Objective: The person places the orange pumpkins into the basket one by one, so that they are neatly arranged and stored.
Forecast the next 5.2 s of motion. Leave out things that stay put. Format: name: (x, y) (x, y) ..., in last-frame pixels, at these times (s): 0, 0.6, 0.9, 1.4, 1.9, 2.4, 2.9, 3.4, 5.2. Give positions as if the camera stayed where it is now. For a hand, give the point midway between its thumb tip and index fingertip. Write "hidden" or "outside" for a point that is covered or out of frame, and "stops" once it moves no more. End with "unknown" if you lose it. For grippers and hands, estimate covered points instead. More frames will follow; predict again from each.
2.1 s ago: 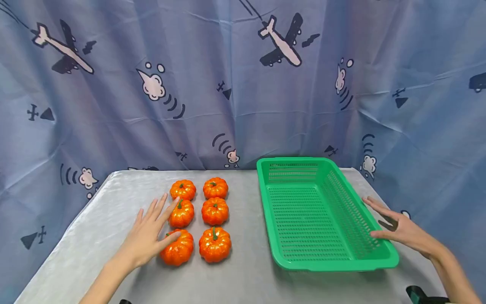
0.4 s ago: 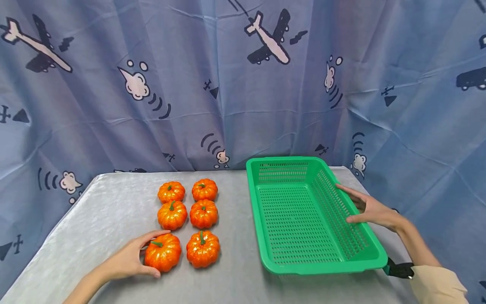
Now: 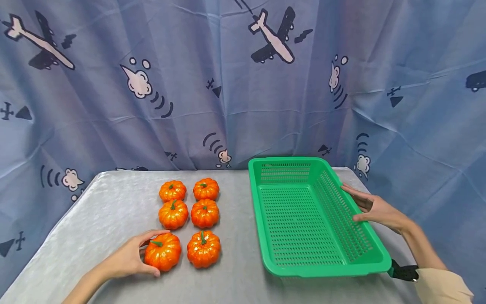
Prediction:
small orange pumpkin: (163, 253) (154, 245) (152, 238) (156, 221) (181, 185) (227, 164) (266, 150) (299, 148) (315, 184)
left hand: (175, 250) (167, 244) (169, 235) (172, 219) (197, 185) (241, 165) (279, 151) (312, 149) (323, 182)

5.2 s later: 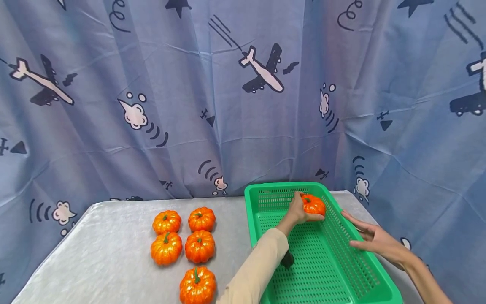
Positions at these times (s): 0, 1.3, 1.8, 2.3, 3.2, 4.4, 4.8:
small orange pumpkin: (312, 208) hidden (307, 212) stops

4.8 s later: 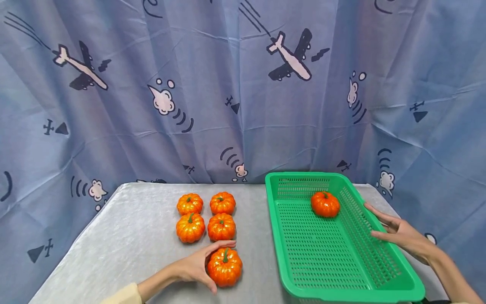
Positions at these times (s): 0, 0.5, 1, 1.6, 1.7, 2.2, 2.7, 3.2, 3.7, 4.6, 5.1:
small orange pumpkin: (224, 267) (234, 268) (236, 261) (245, 225) (252, 223) (290, 210) (327, 196) (345, 194) (346, 207) (353, 230) (347, 234)
left hand: (235, 263) (249, 270) (252, 261) (263, 224) (269, 222) (308, 209) (344, 192) (362, 192) (362, 205) (366, 229) (361, 235)

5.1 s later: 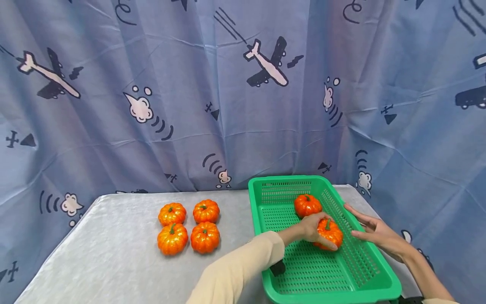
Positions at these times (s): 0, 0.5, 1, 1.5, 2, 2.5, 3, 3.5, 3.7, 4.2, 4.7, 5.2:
left hand: (341, 234) (339, 236) (339, 235) (339, 235) (338, 232) (342, 234) (343, 224) (330, 202) (316, 198) (302, 202) (269, 205) (218, 214)

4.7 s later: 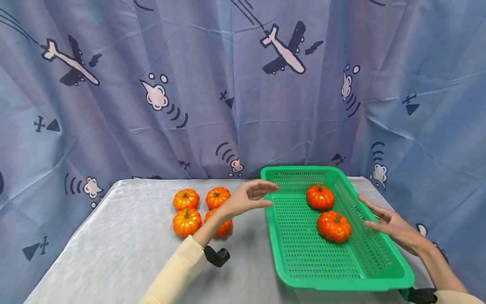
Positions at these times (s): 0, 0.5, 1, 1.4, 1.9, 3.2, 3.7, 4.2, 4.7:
small orange pumpkin: (187, 222) (187, 222) (187, 222) (187, 222) (187, 222) (191, 223) (194, 223) (189, 208) (200, 201)
left hand: (282, 195) (231, 202) (203, 209) (186, 206) (178, 211) (205, 220) (210, 222) (205, 205) (216, 196)

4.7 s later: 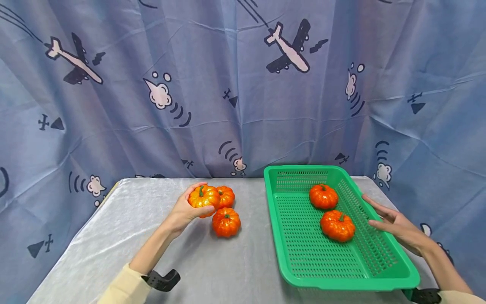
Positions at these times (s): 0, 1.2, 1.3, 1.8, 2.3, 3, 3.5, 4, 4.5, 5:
small orange pumpkin: (204, 200) (297, 213) (305, 216) (324, 231) (328, 243) (332, 255) (340, 259) (347, 261) (352, 261) (352, 260)
left hand: (219, 195) (313, 209) (321, 213) (338, 227) (341, 242) (340, 255) (346, 253) (348, 252) (353, 255) (303, 216)

